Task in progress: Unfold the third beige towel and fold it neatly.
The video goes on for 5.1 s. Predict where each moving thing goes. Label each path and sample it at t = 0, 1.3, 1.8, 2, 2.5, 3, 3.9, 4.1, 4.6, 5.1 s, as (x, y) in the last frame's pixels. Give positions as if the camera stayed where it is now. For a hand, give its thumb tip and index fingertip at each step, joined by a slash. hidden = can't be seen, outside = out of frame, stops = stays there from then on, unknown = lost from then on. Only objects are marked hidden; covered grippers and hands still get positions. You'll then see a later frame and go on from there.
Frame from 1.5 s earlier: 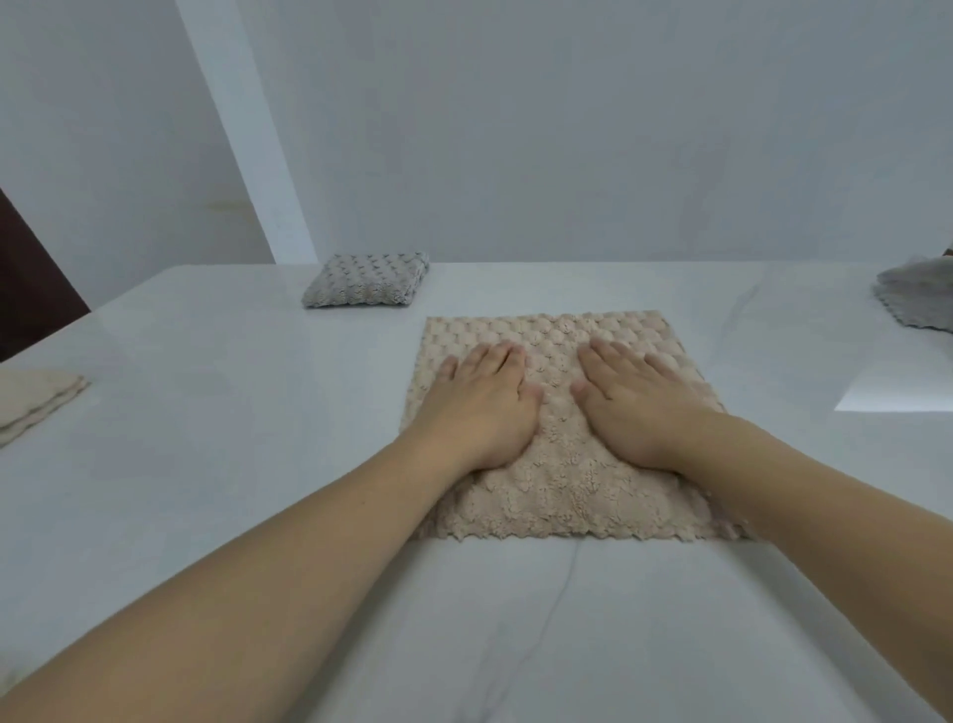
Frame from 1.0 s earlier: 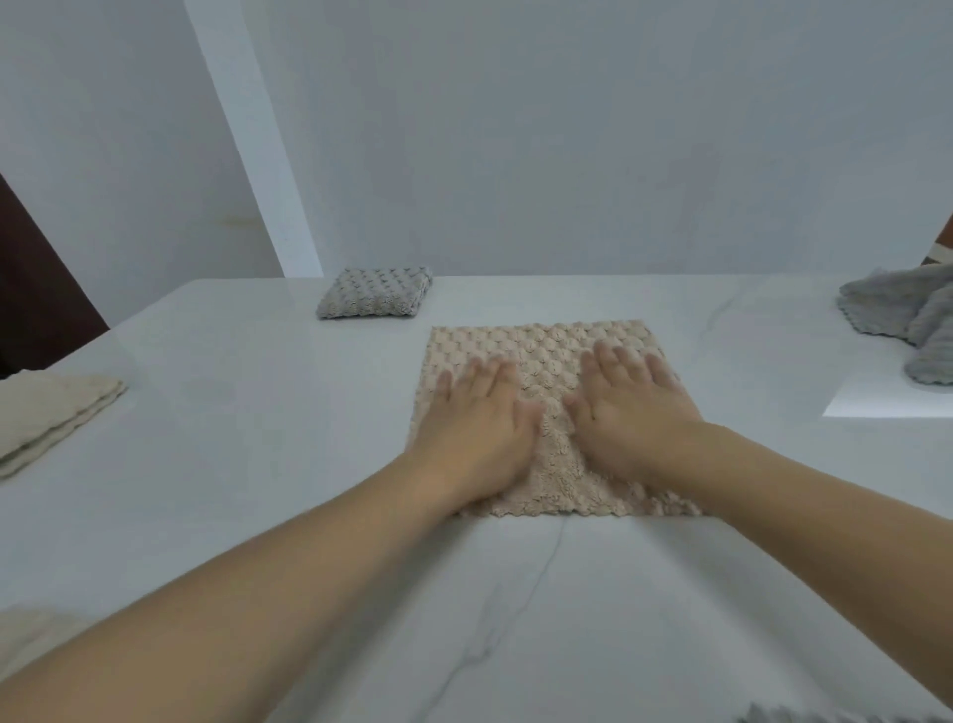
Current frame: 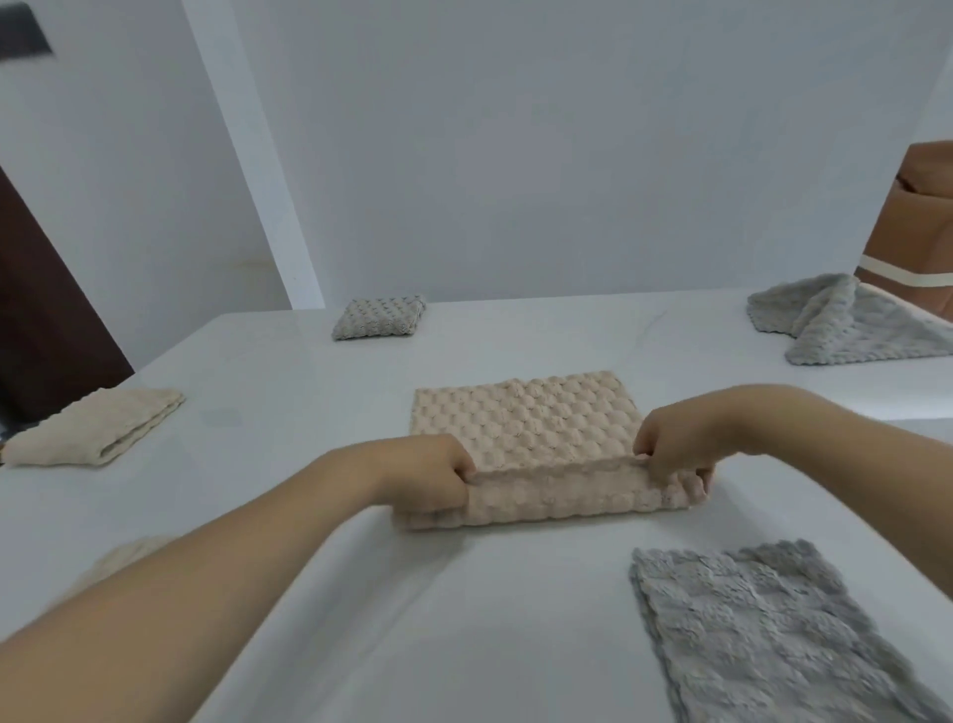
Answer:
beige textured towel: (539, 447) (528, 417) (528, 410) (527, 409) (527, 406) (512, 409) (521, 408) (524, 408) (527, 401) (500, 405)
left hand: (452, 486)/(448, 495) (446, 382)/(440, 382) (428, 377)/(435, 385) (430, 386)/(431, 385) (511, 391)/(504, 371) (451, 398)/(440, 376) (474, 375)/(462, 348) (503, 394)/(495, 370) (475, 433)/(456, 423) (509, 460)/(500, 465)
right hand: (663, 475)/(659, 474) (596, 366)/(599, 372) (598, 362)/(605, 371) (602, 355)/(602, 363) (546, 384)/(543, 363) (568, 381)/(564, 359) (564, 365)/(565, 345) (554, 384)/(550, 362) (588, 376)/(597, 349) (526, 378)/(535, 368)

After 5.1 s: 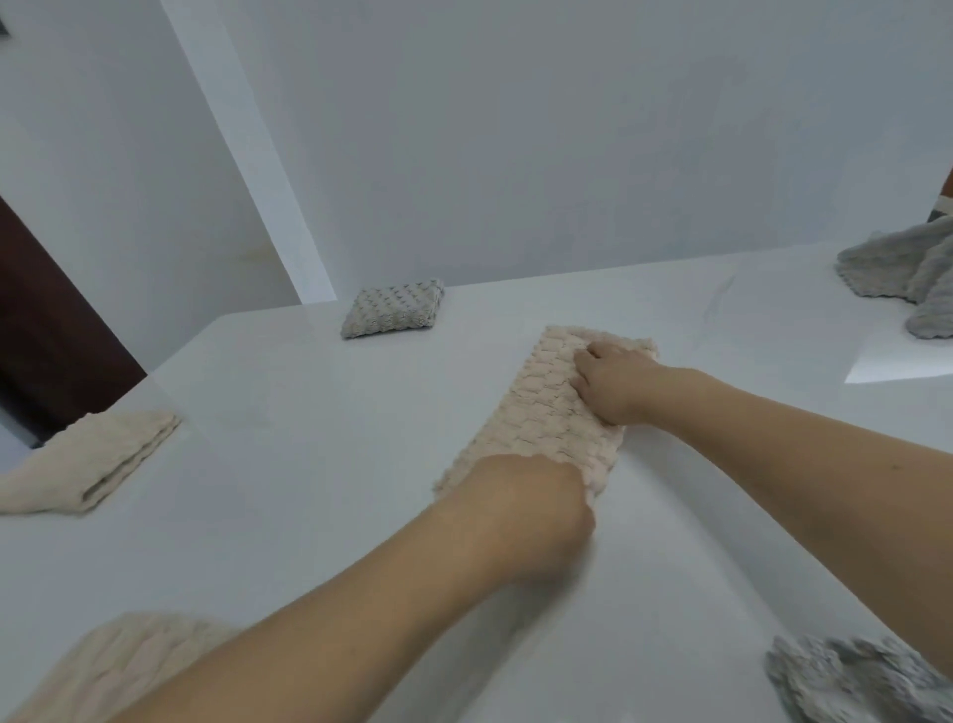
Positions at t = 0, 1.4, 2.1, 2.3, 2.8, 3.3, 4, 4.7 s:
beige textured towel: (548, 414) (566, 468) (565, 406) (565, 408) (566, 405) (569, 412) (571, 409) (570, 419)
left hand: (571, 493)/(557, 496) (512, 518)/(509, 527) (540, 353)/(528, 370) (543, 354)/(531, 371) (535, 344)/(518, 364) (534, 392)/(526, 405) (524, 404)/(505, 411) (527, 426)/(553, 423)
right hand: (575, 375)/(582, 360) (607, 371)/(595, 349) (611, 346)/(644, 383) (621, 358)/(620, 372) (619, 352)/(619, 362) (610, 359)/(614, 374) (609, 360)/(617, 372) (607, 366)/(617, 384)

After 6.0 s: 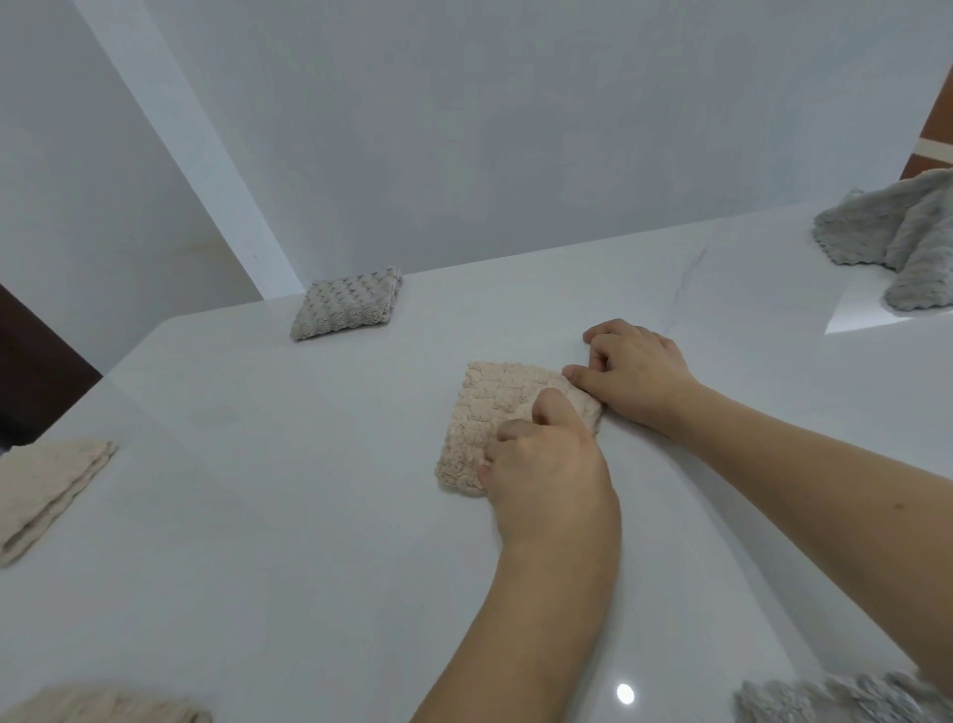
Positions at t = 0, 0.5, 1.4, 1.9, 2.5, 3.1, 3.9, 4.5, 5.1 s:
beige textured towel: (518, 426) (518, 428) (521, 434) (528, 433) (514, 410) (510, 414) (527, 425) (530, 400) (635, 243)
left hand: (548, 471)/(547, 433) (554, 487)/(557, 467) (556, 451)/(543, 448) (579, 461)/(530, 415) (526, 420)/(502, 378) (509, 427)/(479, 379) (464, 403)/(454, 400) (484, 397)/(451, 359) (582, 242)/(574, 233)
right hand: (567, 367)/(598, 382) (567, 366)/(597, 381) (565, 365)/(591, 378) (565, 357)/(579, 385) (596, 378)/(538, 356) (545, 378)/(537, 361) (548, 378)/(570, 377) (561, 367)/(580, 355) (682, 209)/(693, 206)

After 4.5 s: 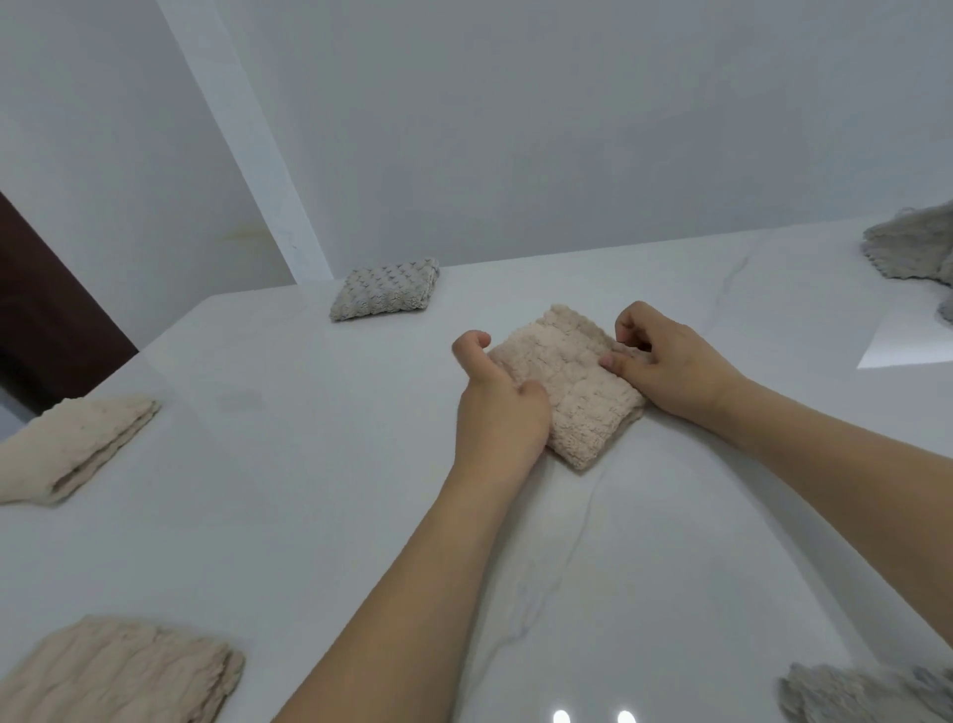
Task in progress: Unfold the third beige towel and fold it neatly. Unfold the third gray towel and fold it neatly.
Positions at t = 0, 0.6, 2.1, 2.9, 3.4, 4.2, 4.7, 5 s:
beige textured towel: (569, 385) (678, 244) (671, 247) stops
gray textured towel: (920, 249) (920, 249) outside (900, 279) outside outside outside outside
left hand: (524, 377)/(495, 338) (624, 242)/(616, 233) outside (826, 290)/(810, 269) outside outside (950, 354)/(857, 333) (950, 349)/(860, 329)
right hand: (601, 356)/(621, 345) (729, 213)/(740, 211) (883, 219)/(839, 231) (876, 193)/(860, 177) outside outside/(941, 269) (941, 330)/(866, 309) (939, 328)/(866, 305)

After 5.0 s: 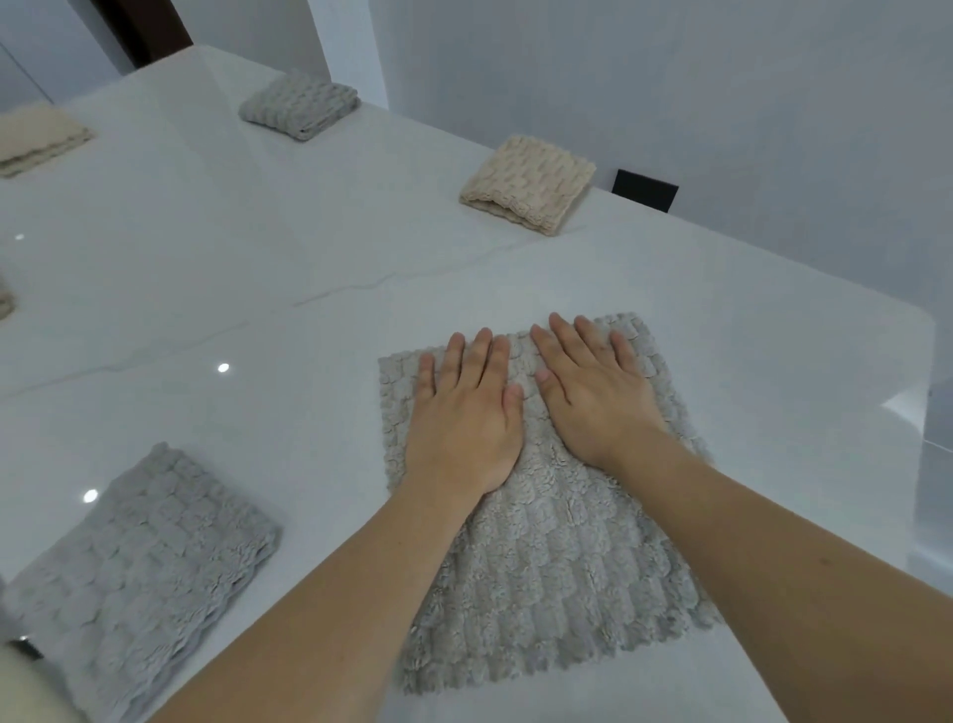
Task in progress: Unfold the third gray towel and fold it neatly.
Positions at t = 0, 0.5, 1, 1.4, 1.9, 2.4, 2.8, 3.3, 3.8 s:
left hand: (512, 378)/(498, 331) (512, 379)/(498, 329) (427, 402)/(406, 352) (436, 393)/(409, 342) (479, 479)/(449, 416) (466, 483)/(437, 417) (552, 573)/(519, 491) (493, 384)/(468, 331) (501, 388)/(484, 337)
right hand: (545, 363)/(541, 318) (546, 364)/(541, 319) (629, 381)/(623, 330) (621, 379)/(622, 325) (640, 447)/(631, 383) (651, 441)/(644, 381) (622, 534)/(617, 454) (584, 390)/(581, 332) (551, 385)/(545, 335)

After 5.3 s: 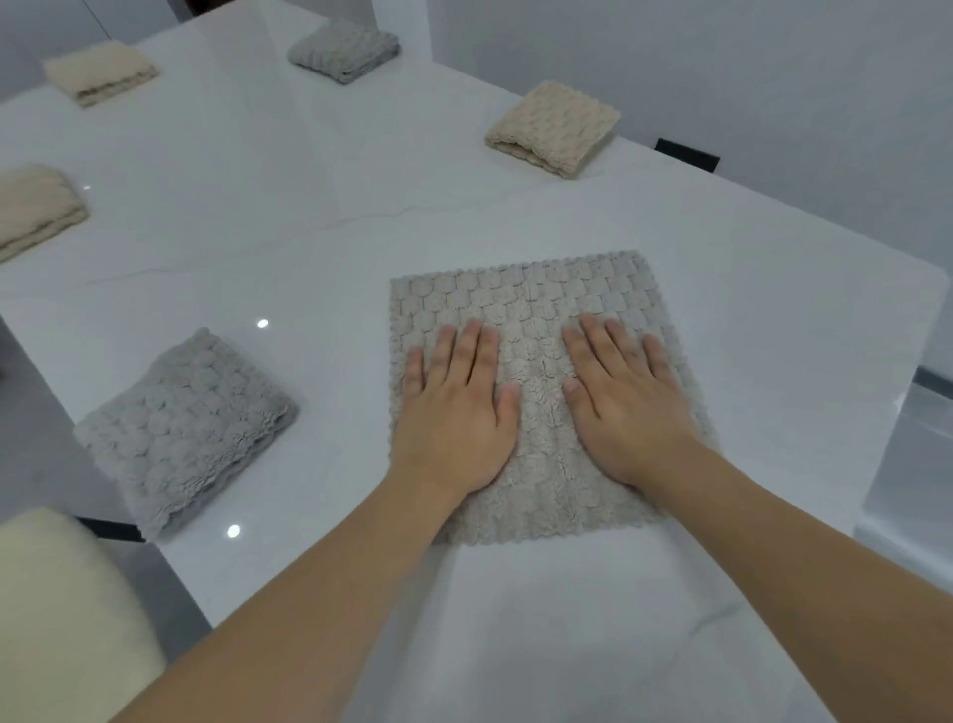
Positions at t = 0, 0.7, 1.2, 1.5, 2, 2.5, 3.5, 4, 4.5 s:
gray textured towel: (541, 391) (541, 391) (541, 399) (545, 408) (544, 445) (558, 410) (537, 395) (537, 395) (529, 397)
left hand: (509, 379)/(485, 323) (519, 449)/(495, 379) (493, 534)/(490, 500) (480, 537)/(495, 487) (468, 519)/(460, 546) (449, 366)/(442, 381) (442, 308)/(418, 336) (457, 317)/(414, 349) (536, 395)/(532, 344)
right hand: (571, 372)/(573, 316) (583, 438)/(589, 374) (614, 507)/(625, 453) (669, 536)/(624, 473) (696, 579)/(658, 528) (693, 357)/(719, 399) (654, 327)/(669, 322) (664, 323)/(674, 321) (659, 328)/(667, 332)

